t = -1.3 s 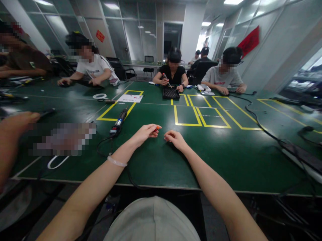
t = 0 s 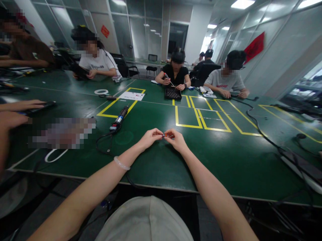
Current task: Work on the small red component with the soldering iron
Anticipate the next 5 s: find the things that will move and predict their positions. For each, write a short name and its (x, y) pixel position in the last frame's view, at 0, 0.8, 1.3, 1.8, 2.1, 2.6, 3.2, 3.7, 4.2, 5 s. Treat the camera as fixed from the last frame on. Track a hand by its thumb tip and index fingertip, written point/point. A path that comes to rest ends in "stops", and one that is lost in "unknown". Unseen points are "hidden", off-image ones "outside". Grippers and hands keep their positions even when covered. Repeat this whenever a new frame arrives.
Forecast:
black and blue corded soldering iron: (120, 118) (123, 115) (134, 119) (163, 128) (163, 128) (164, 128) (164, 127) (151, 123) (122, 118) (121, 114)
left hand: (163, 137)/(163, 135) (127, 128)/(120, 120) (136, 132)/(131, 128) (158, 143)/(160, 133) (158, 143)/(160, 133) (159, 144)/(160, 132) (161, 141)/(160, 132) (147, 136)/(145, 127) (120, 130)/(115, 123) (125, 124)/(123, 123)
right hand: (165, 138)/(165, 135) (166, 138)/(165, 135) (164, 138)/(165, 136) (162, 141)/(163, 138) (161, 142)/(161, 140) (161, 141)/(160, 141) (164, 138)/(163, 138) stops

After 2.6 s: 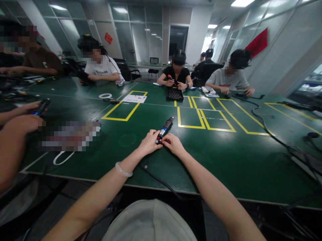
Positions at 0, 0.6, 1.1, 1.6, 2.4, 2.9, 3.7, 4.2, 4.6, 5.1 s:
black and blue corded soldering iron: (165, 129) (165, 129) (153, 125) (125, 120) (123, 117) (118, 123) (118, 123) (118, 123) (129, 124) (140, 125)
left hand: (161, 146)/(162, 134) (163, 143)/(162, 133) (149, 138)/(147, 129) (123, 132)/(119, 125) (127, 127)/(126, 126) (167, 138)/(168, 136) (165, 139)/(164, 138) (147, 129)/(146, 125) unknown
right hand: (163, 142)/(162, 143) (166, 140)/(165, 140) (170, 139)/(168, 140) (169, 139)/(167, 140) (169, 139)/(167, 140) (168, 135)/(167, 140) (166, 141)/(166, 138) (169, 139)/(168, 137) (169, 140)/(168, 137) (166, 141)/(166, 139)

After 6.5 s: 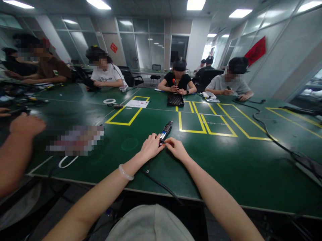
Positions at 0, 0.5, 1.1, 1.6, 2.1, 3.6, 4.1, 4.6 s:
black and blue corded soldering iron: (166, 133) (147, 127) (125, 124) (127, 123) (124, 126) (124, 126) (124, 124) (131, 125)
left hand: (164, 146)/(162, 137) (143, 140)/(141, 132) (125, 135)/(122, 131) (127, 133)/(126, 132) (168, 138)/(170, 140) (162, 139)/(163, 135) (125, 135)/(118, 131) (133, 137)/(127, 132)
right hand: (167, 145)/(164, 143) (170, 144)/(167, 143) (170, 144)/(167, 145) (170, 144)/(167, 145) (170, 139)/(169, 143) (168, 144)/(168, 141) stops

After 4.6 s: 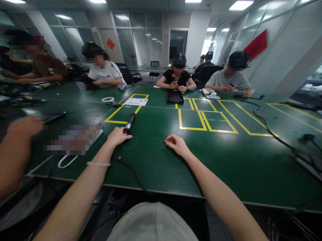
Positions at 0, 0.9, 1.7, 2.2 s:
black and blue corded soldering iron: (129, 124) (167, 132) (168, 131) (146, 125)
left hand: (132, 136)/(126, 130) (165, 148)/(164, 138) (166, 144)/(164, 136) (144, 137)/(141, 129)

